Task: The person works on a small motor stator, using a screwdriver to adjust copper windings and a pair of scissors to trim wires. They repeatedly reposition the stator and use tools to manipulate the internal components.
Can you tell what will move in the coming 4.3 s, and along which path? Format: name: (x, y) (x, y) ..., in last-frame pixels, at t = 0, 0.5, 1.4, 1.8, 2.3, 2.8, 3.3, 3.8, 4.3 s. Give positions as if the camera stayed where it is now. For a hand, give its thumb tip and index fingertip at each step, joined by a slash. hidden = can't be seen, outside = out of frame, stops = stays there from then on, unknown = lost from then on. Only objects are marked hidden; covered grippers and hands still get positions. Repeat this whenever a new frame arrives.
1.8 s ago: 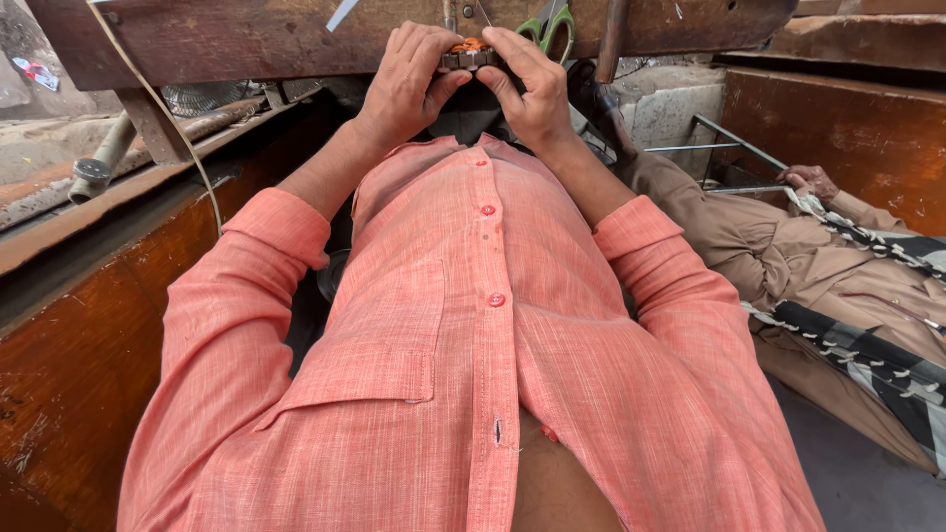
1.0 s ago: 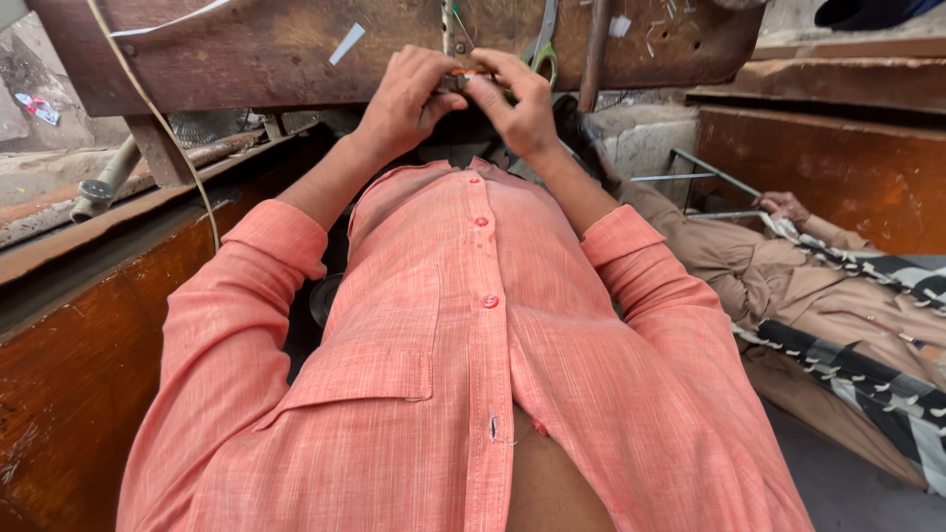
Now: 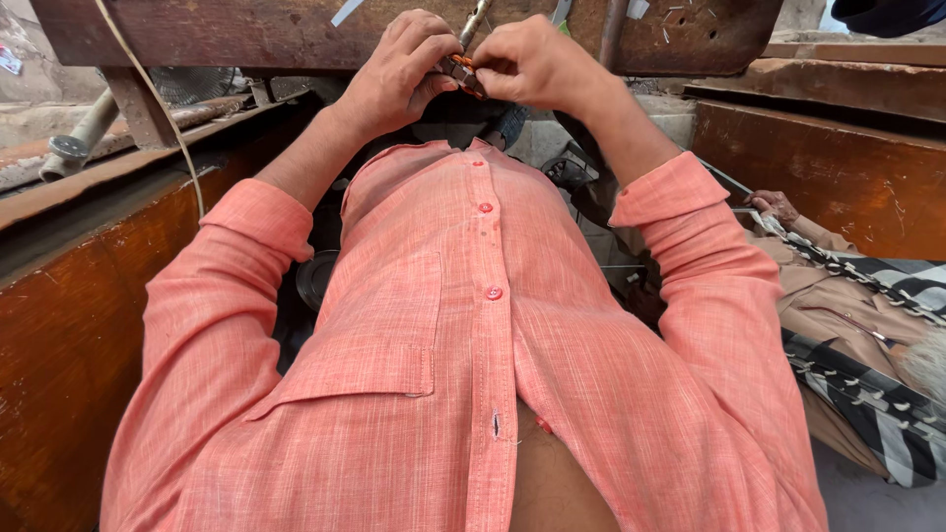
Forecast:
motor stator with copper windings and shaft: (463, 72) (468, 68) (479, 59) (462, 39) (457, 27) outside (428, 0) (438, 0) outside
left hand: (454, 89)/(455, 47) (465, 89)/(460, 20) (479, 79)/(467, 32) (484, 85)/outside (492, 115)/outside outside outside outside outside
right hand: (483, 78)/(478, 65) (470, 57)/(469, 55) outside outside outside/(495, 4) outside (451, 30)/(454, 9) (448, 36)/(453, 13) outside

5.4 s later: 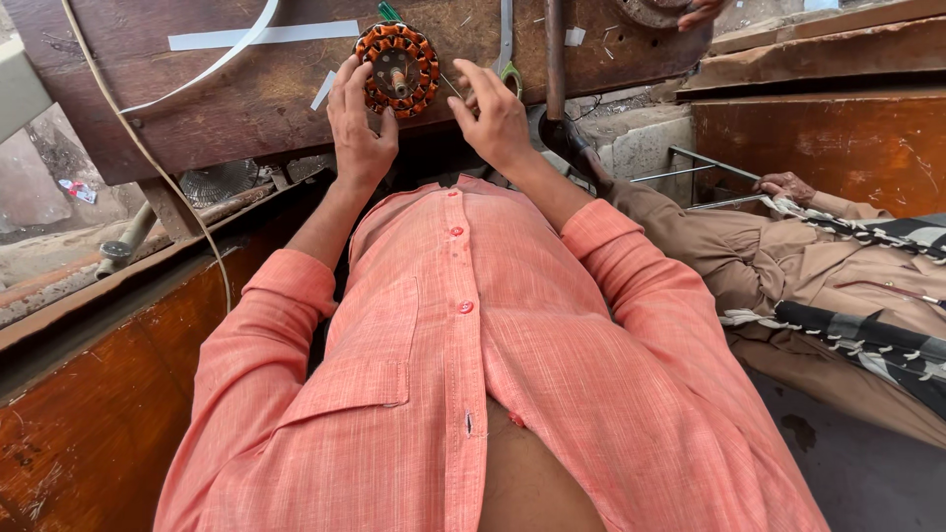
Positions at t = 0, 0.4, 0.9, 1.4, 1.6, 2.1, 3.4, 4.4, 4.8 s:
motor stator with copper windings and shaft: (396, 71) (391, 61) (391, 54) stops
left hand: (390, 102)/(367, 47) (411, 87)/(400, 54) (400, 58)/(398, 44) (382, 65)/(382, 53) (357, 82)/(348, 63) (410, 87)/(388, 23) (420, 110)/(428, 110) (433, 119)/(449, 124) (431, 123)/(446, 131)
right hand: (445, 95)/(450, 49) (415, 69)/(395, 22) (422, 70)/(416, 27) (388, 59)/(395, 22) (410, 71)/(410, 59) (386, 76)/(384, 43) (413, 167)/(413, 172) (447, 88)/(452, 78) (412, 100)/(412, 103)

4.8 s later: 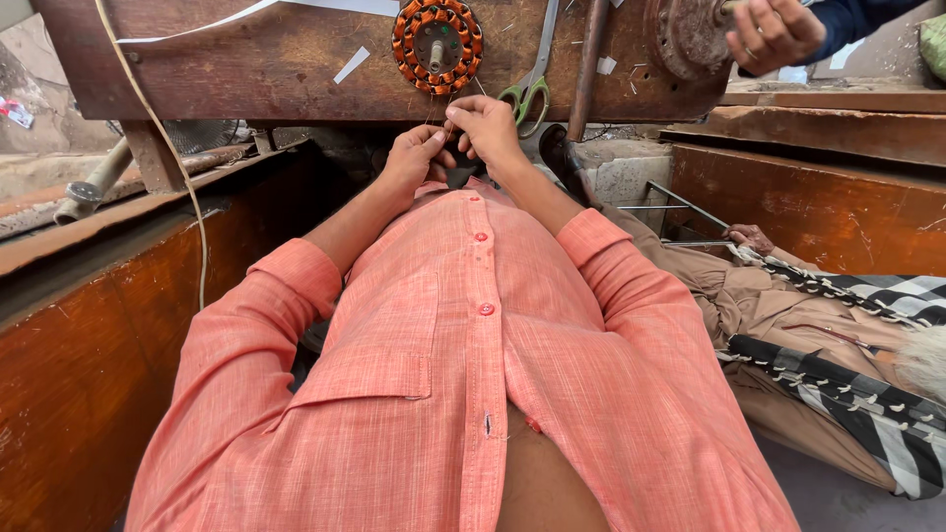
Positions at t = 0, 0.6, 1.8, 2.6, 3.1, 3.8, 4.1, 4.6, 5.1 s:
left hand: (449, 121)/(462, 131) (445, 95)/(454, 103) (463, 117)/(479, 90) (471, 136)/(477, 110) (464, 103)/(480, 88) (461, 164)/(482, 141) (460, 105)/(474, 85) (463, 89)/(469, 81) (463, 92)/(471, 86)
right hand: (437, 95)/(436, 97) (438, 93)/(437, 104) (466, 108)/(469, 102) (466, 103)/(464, 91) (458, 95)/(461, 93) (446, 90)/(447, 91) (461, 99)/(462, 92) (470, 74)/(469, 78) (459, 84)/(465, 81)

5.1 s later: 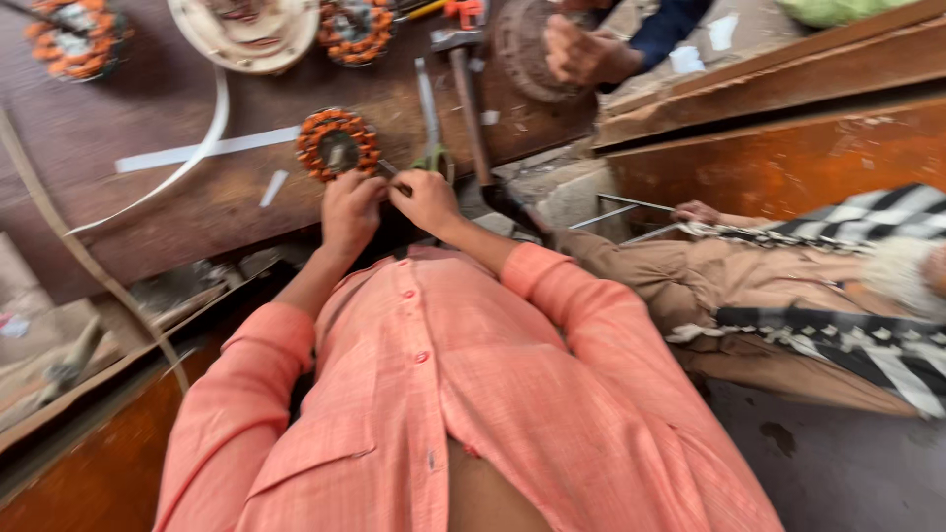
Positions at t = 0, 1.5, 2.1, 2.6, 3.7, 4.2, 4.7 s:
green-handled scissors: (433, 139) (454, 223) (455, 147) (447, 156) (436, 227) (453, 139) (470, 168)
left hand: (383, 183)/(388, 177) (377, 213)/(374, 203) (183, 173)/(183, 190) unknown
right hand: (374, 179)/(380, 175) (481, 247)/(456, 222) (466, 175)/(451, 130) (456, 182)/(446, 149) (472, 226)/(442, 219) (489, 162)/(459, 136) (499, 193)/(474, 167)

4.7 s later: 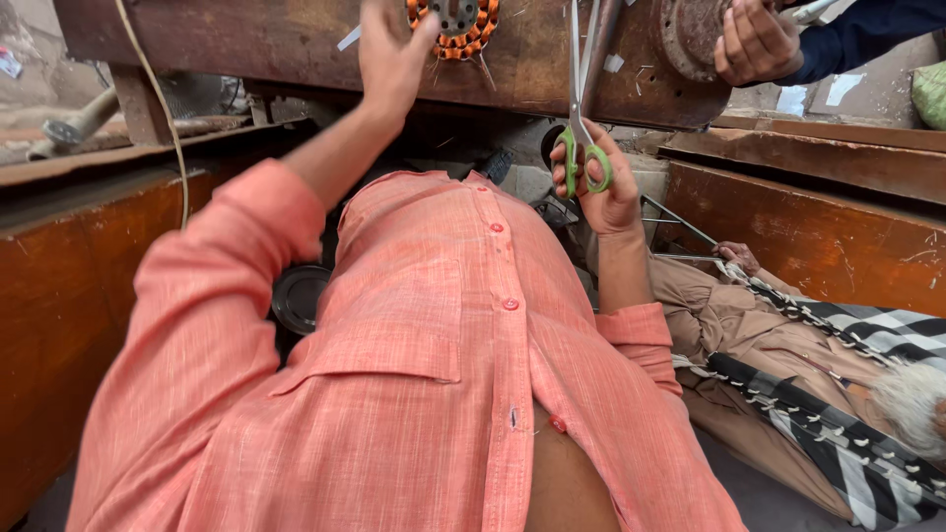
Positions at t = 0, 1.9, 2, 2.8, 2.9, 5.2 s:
green-handled scissors: (576, 118) (576, 77) (574, 81) (581, 91) stops
right hand: (596, 160)/(576, 117) (576, 104)/(582, 73) (576, 100)/(585, 77) (544, 115)/(547, 114) (539, 107)/(541, 103) outside

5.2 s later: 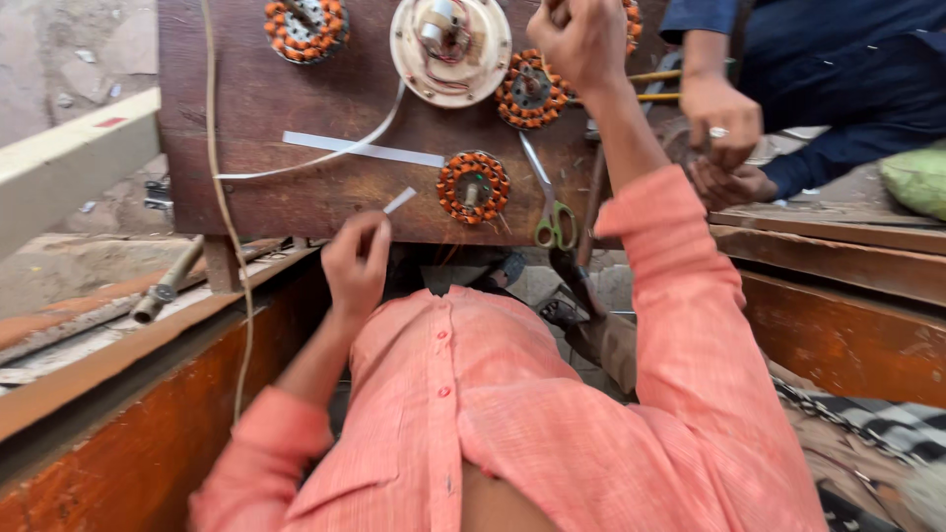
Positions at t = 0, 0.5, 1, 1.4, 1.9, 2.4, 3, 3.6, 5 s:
green-handled scissors: (548, 199) (548, 199) (544, 235) (527, 230) (539, 248) (536, 231) (529, 237) (534, 241) (534, 245)
thin yellow insulation sleeve: hidden hidden hidden (606, 180) (597, 193) (569, 177) stops
right hand: (535, 7)/(549, 13) (557, 198)/(570, 188) (539, 271)/(544, 223) (516, 298)/(528, 214) (559, 318)/(536, 223) (554, 307)/(533, 217) (549, 310)/(526, 222) (555, 312)/(531, 223) (557, 315)/(532, 225)

